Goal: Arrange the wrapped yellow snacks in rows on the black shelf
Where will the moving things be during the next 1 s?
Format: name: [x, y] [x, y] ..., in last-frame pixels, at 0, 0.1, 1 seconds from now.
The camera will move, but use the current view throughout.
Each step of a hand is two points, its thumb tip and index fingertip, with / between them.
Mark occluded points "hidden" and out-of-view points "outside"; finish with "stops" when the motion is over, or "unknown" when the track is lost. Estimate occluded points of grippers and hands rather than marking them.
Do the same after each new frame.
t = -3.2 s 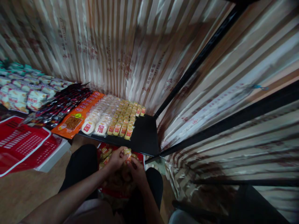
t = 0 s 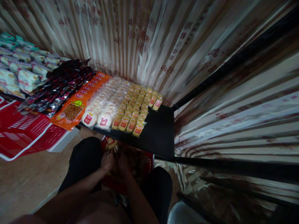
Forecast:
left hand: [112, 156]/[114, 153] [112, 155]/[114, 151] [132, 165]/[138, 157]
right hand: [116, 154]/[115, 150] [117, 154]/[116, 149] [140, 161]/[143, 153]

